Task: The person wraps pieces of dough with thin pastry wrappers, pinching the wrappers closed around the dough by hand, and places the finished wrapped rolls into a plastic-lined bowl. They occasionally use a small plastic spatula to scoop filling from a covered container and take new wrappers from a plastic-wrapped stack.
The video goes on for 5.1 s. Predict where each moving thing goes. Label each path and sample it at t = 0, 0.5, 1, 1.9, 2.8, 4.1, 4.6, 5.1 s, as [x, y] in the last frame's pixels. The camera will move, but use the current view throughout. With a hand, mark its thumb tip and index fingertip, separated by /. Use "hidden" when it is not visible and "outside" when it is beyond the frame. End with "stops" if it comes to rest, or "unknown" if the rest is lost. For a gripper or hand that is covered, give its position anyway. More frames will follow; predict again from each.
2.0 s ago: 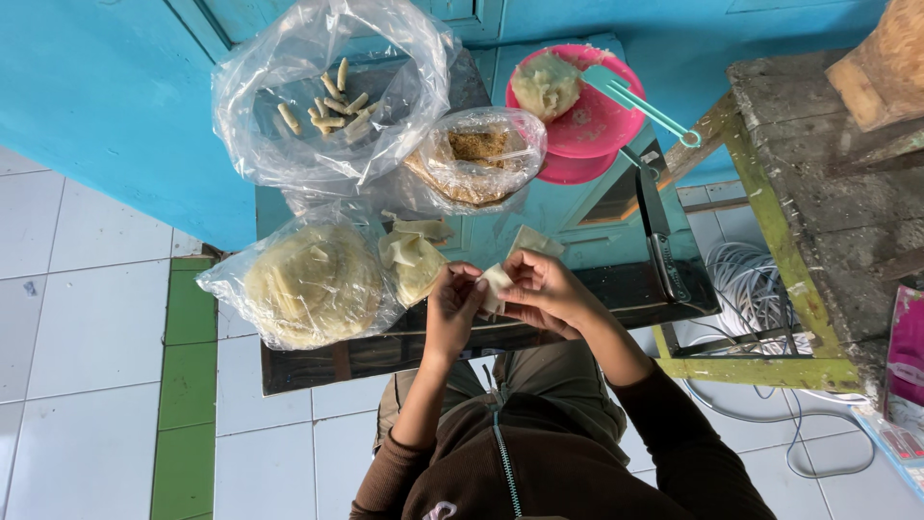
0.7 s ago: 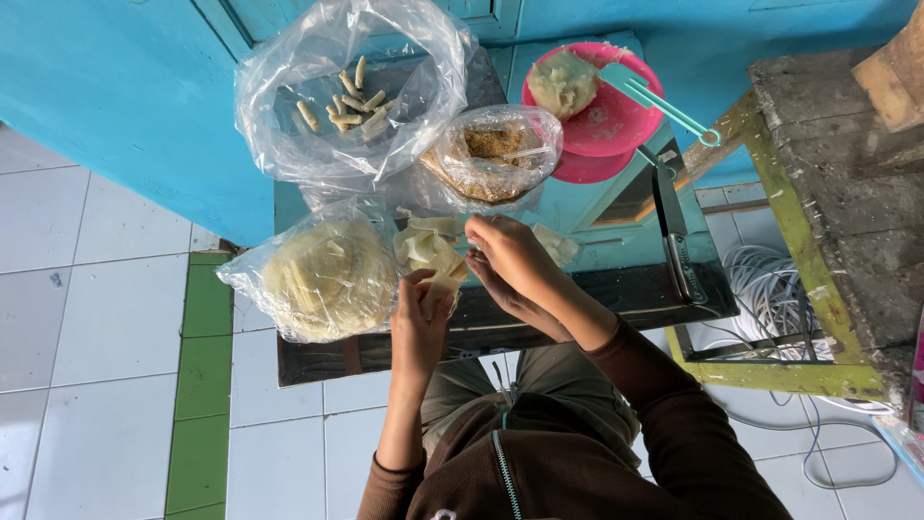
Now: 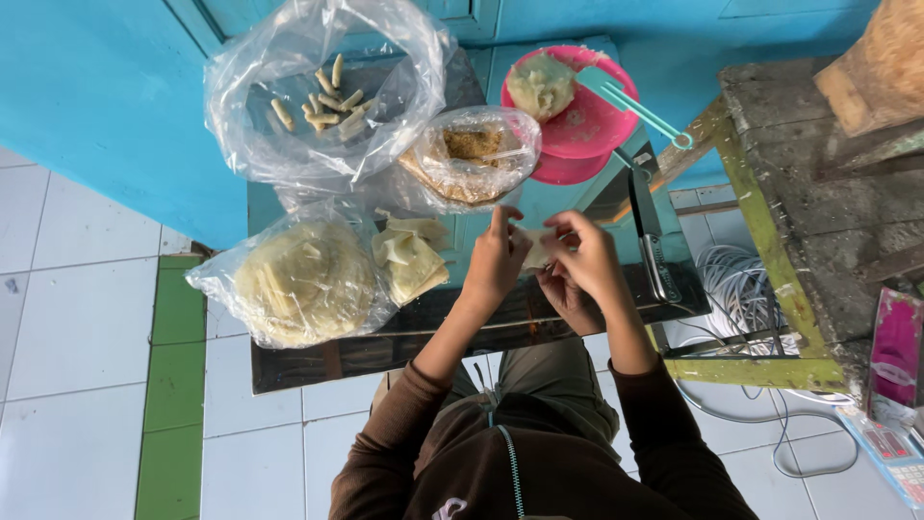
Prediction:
mint green plastic spatula: [627, 101] [627, 101] [611, 97] [612, 99] [596, 185] [618, 123] [594, 112] [598, 136]
left hand: [527, 238]/[516, 217] [511, 263]/[491, 250] [512, 260]/[496, 254] [507, 267]/[495, 254] [506, 262]/[491, 248] stops
right hand: [544, 242]/[545, 225] [537, 251]/[547, 227] [588, 90]/[595, 68] [616, 105]/[621, 90] [613, 199]/[614, 176] [630, 128]/[628, 114] [602, 112]/[596, 97] [610, 137]/[605, 125]

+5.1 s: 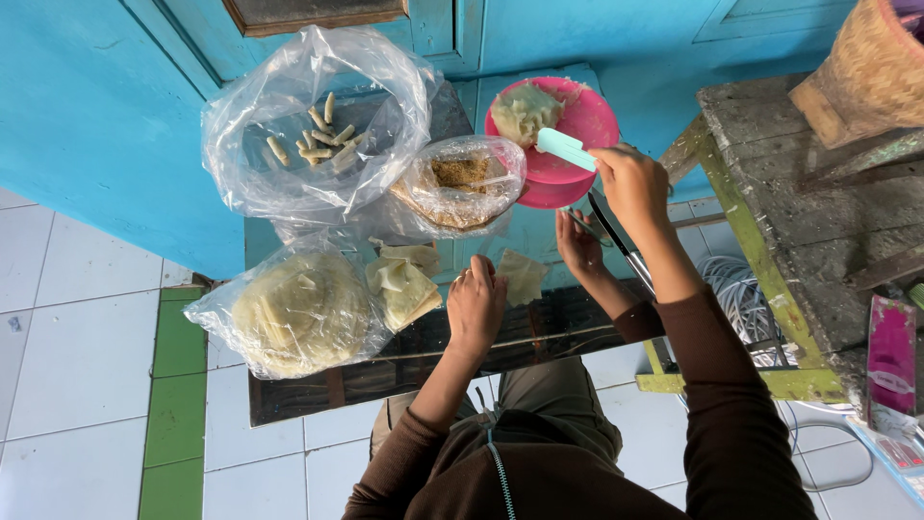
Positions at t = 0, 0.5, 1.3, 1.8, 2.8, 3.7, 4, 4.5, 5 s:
mint green plastic spatula: [585, 157] [561, 257] [569, 257] [567, 248] [564, 244] [595, 150] stops
right hand: [597, 157]/[591, 147] [579, 262]/[576, 252] [586, 257]/[577, 246] [577, 247]/[571, 241] [576, 246]/[569, 238] [553, 144]/[560, 115] [483, 173]/[485, 165] [514, 153]/[512, 150] [511, 153]/[508, 156]

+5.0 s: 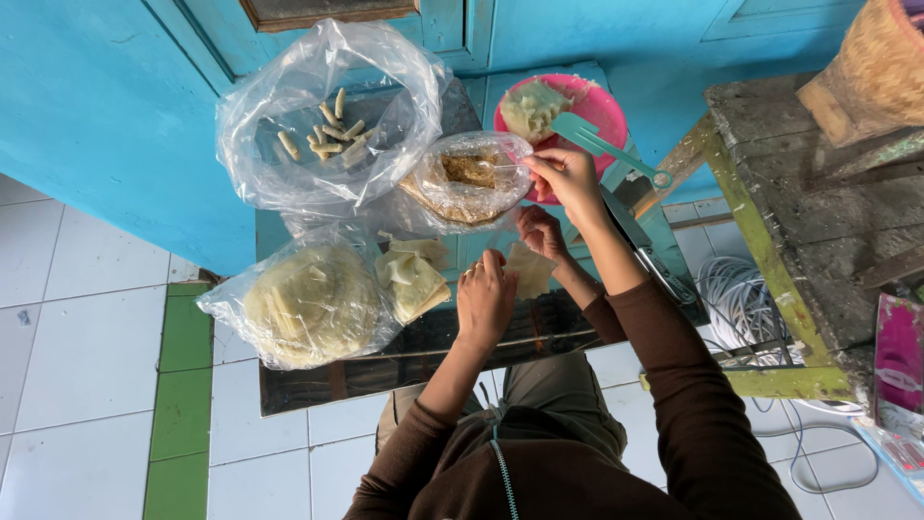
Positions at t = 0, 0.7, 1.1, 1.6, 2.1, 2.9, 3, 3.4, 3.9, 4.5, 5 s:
thin pastry wrapper: [528, 269] [528, 269] [528, 269] [528, 273] [525, 276] [518, 266] [517, 262] [520, 267] [519, 262] stops
small clear plastic spoon: [505, 168] [551, 256] [553, 275] [503, 174] stops
left hand: [515, 275]/[499, 262] [510, 287]/[496, 268] [509, 289]/[496, 270] [515, 285]/[499, 268] [503, 301]/[509, 275] [512, 270]/[506, 270] [511, 270]/[507, 267] [516, 301]/[520, 275] [514, 279]/[517, 274] [512, 275]/[511, 270] [511, 263]/[499, 265]
right hand: [518, 150]/[515, 153] [575, 246]/[569, 248] [584, 273]/[578, 265] [515, 181]/[523, 144] [542, 272]/[553, 266] [532, 271]/[533, 261] [529, 270]/[532, 262] [538, 287]/[528, 273] [530, 283]/[532, 271] [530, 278]/[529, 269] [520, 262]/[527, 256]

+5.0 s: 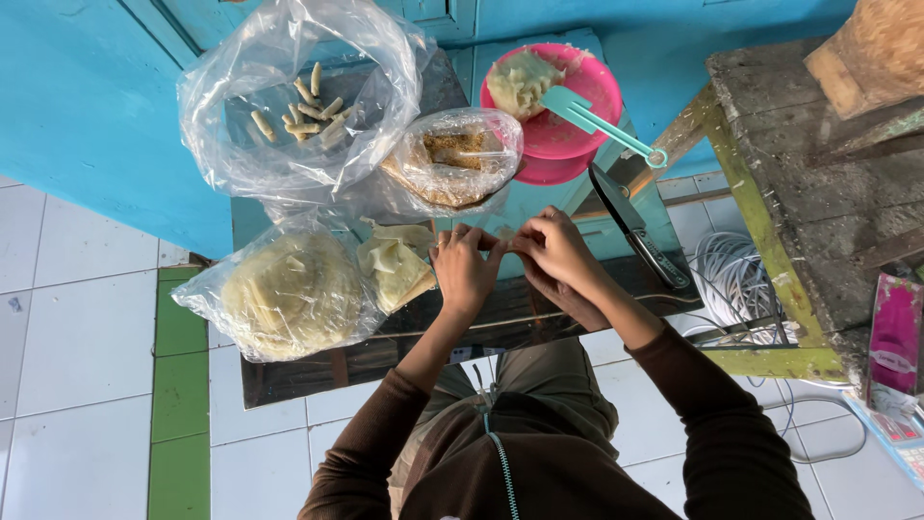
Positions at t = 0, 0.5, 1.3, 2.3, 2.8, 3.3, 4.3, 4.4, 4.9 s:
thin pastry wrapper: [505, 238] [505, 234] [494, 233] [352, 116] [362, 92] stops
thin pastry wrapper: hidden hidden hidden hidden hidden [397, 265] [456, 203] [476, 248] [514, 252]
left hand: [503, 245]/[491, 247] [498, 236]/[488, 237] [477, 235]/[481, 232] [559, 320]/[581, 316] [435, 274]/[435, 273] [368, 252]/[361, 242] [427, 270]/[402, 226] [434, 263]/[422, 221] [505, 270]/[487, 258]
right hand: [513, 243]/[520, 237] [517, 232]/[518, 226] [510, 242]/[503, 224] [383, 158]/[362, 136] [431, 216]/[417, 203] [415, 291]/[410, 283] [470, 206]/[459, 194] [502, 244]/[492, 238] [612, 99]/[619, 81]

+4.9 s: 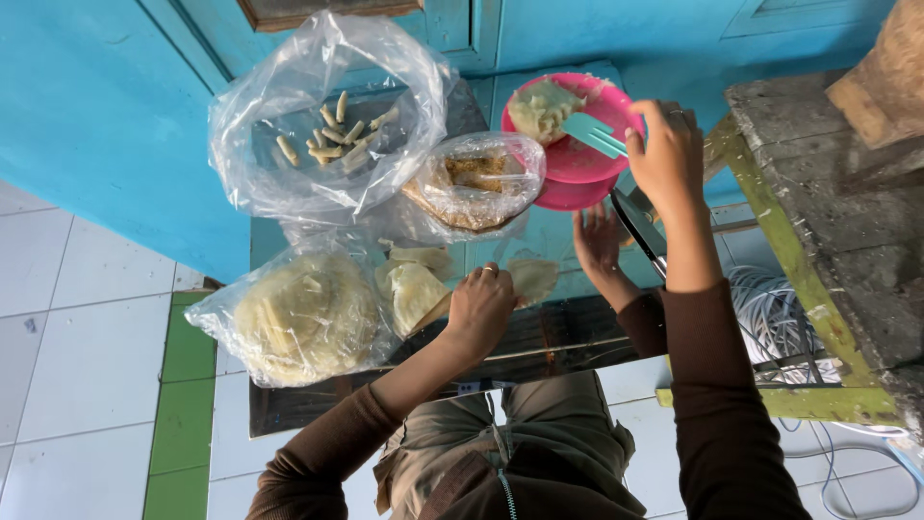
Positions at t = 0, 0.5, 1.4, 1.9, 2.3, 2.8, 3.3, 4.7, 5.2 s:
mint green plastic spatula: [615, 144] [619, 143] [615, 148] [609, 155] [614, 159] [571, 260] [560, 272] [569, 254] [571, 260]
thin pastry wrapper: [531, 279] [550, 290] [520, 274] stops
left hand: [521, 298]/[503, 285] [533, 303]/[542, 283] [500, 278]/[499, 253] [501, 284]/[495, 258] [499, 285]/[492, 262] [495, 287]/[484, 268] [498, 286]/[484, 267] [504, 288]/[489, 268] [506, 287]/[491, 267]
right hand: [630, 129]/[636, 111] [635, 150]/[638, 150] [631, 155]/[633, 155] [622, 159]/[624, 158] [637, 168]/[638, 168] [605, 287]/[605, 268] [589, 292]/[592, 279] [597, 258]/[592, 248] [602, 264]/[599, 255]

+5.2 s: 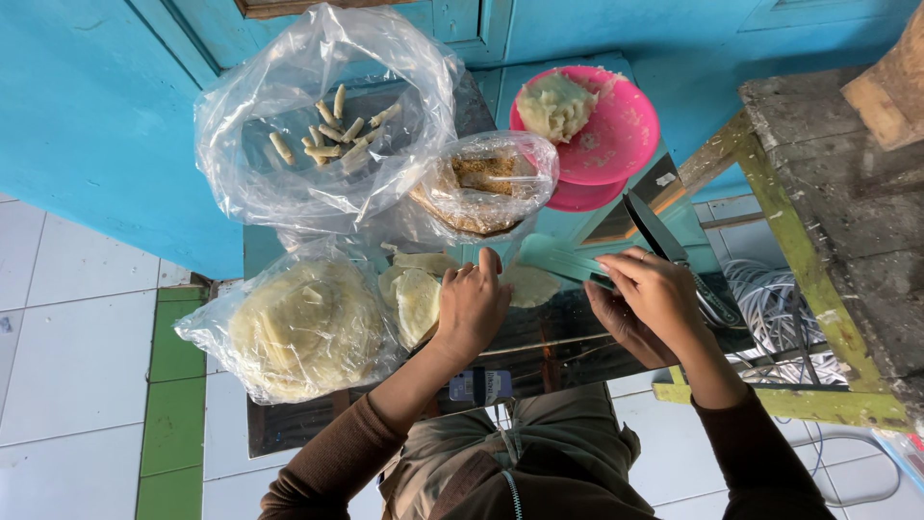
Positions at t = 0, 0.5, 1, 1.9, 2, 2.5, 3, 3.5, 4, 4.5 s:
mint green plastic spatula: [577, 263] [577, 258] [661, 147] [623, 151] stops
small clear plastic spoon: [514, 179] [514, 179] [514, 179] [514, 179] [515, 179] [511, 178] [527, 166] [527, 167] [552, 198] [559, 276]
right hand: [609, 266]/[605, 257] [605, 263]/[599, 250] [686, 160]/[683, 153] [543, 183]/[557, 156] [530, 189]/[543, 164] [550, 180]/[535, 168] [551, 158]/[540, 154] [553, 159]/[544, 153] [599, 199]/[586, 194] [604, 283]/[596, 272]

